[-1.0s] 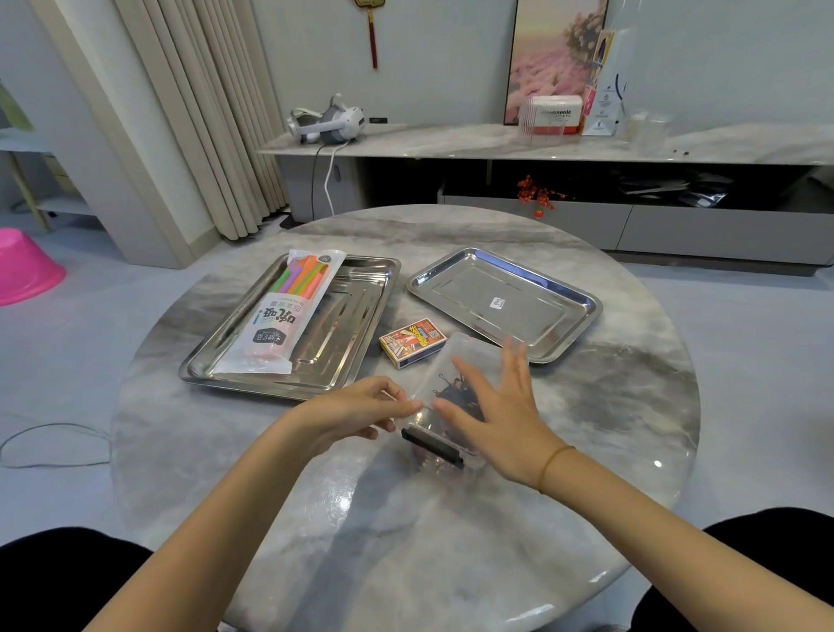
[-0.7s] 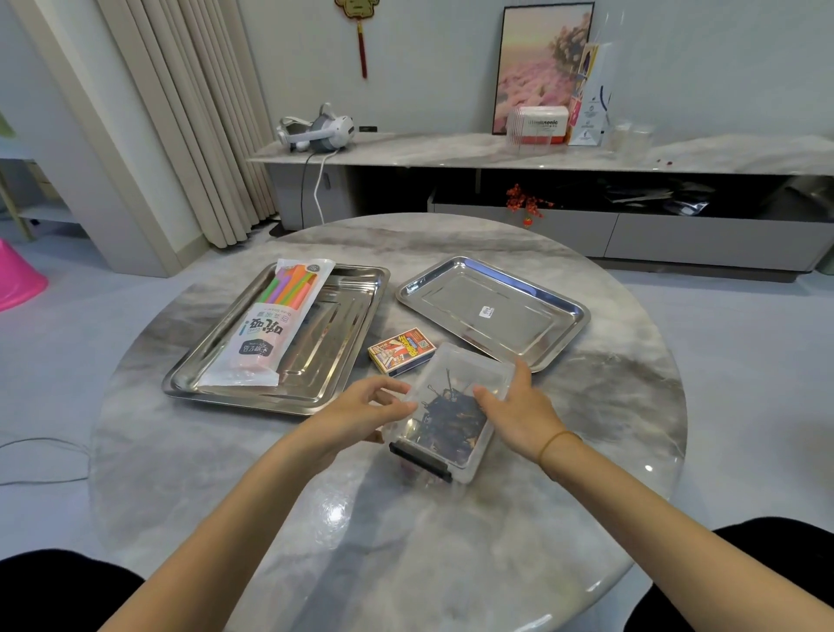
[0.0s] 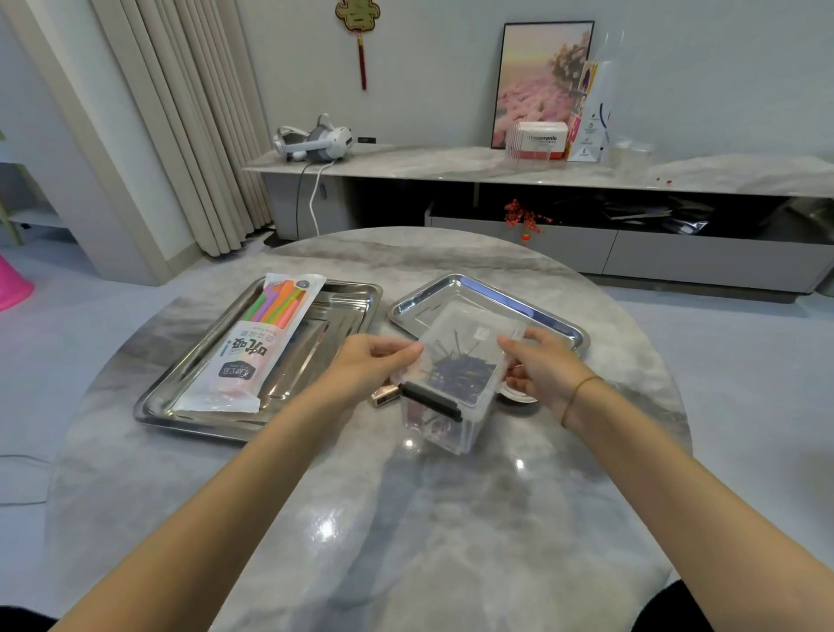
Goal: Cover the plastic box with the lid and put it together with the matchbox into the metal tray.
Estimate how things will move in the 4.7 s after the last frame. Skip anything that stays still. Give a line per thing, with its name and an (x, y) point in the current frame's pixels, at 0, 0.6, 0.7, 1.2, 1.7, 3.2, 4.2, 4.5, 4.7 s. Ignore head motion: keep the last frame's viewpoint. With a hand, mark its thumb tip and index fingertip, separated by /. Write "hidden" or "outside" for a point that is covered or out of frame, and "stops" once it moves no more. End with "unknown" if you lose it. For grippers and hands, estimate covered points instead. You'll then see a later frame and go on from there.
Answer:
clear plastic box with lid: (457, 374) (516, 332) (526, 334) (529, 342) (507, 361) (491, 419) stops
red and yellow matchbox: (386, 392) (386, 392) (386, 392) (386, 392) (386, 392) (405, 352) (441, 347) stops
small metal tray: (487, 326) (487, 326) (487, 326) (487, 326) (499, 342) (491, 397) stops
left hand: (424, 348)/(425, 346) (486, 302)/(485, 294) (491, 303)/(495, 294) (488, 315)/(497, 302) (466, 311)/(463, 315) (384, 350)/(414, 325) (414, 334)/(465, 313) (415, 333)/(439, 304) (412, 336)/(418, 307)
right hand: (494, 335)/(497, 332) (556, 299)/(573, 286) (565, 301)/(583, 289) (564, 318)/(580, 307) (558, 319)/(575, 354) (507, 334)/(504, 350) (504, 333)/(500, 348) (503, 332)/(500, 345) (494, 330)/(494, 311)

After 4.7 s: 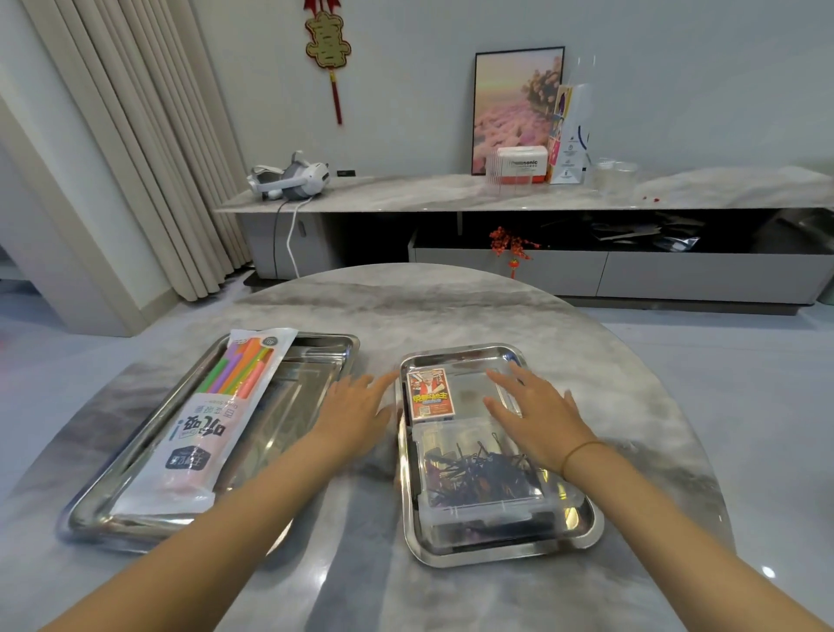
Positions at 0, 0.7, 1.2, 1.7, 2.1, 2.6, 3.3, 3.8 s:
large metal tray: (224, 433) (228, 439) (274, 459) (283, 475) (278, 506) (255, 549) (224, 607) (219, 619)
left hand: (392, 400)/(398, 364) (304, 471)/(313, 443) (387, 463)/(379, 459) (404, 488)/(396, 451) (399, 520)/(391, 475) (386, 588)/(377, 501) outside/(367, 541) (363, 573)/(363, 531)
right hand: (485, 394)/(484, 367) (436, 423)/(446, 389) (437, 422)/(445, 393) (436, 434)/(444, 400) (433, 455)/(441, 423) (429, 497)/(441, 463) (421, 558)/(436, 520) (417, 567)/(436, 509)

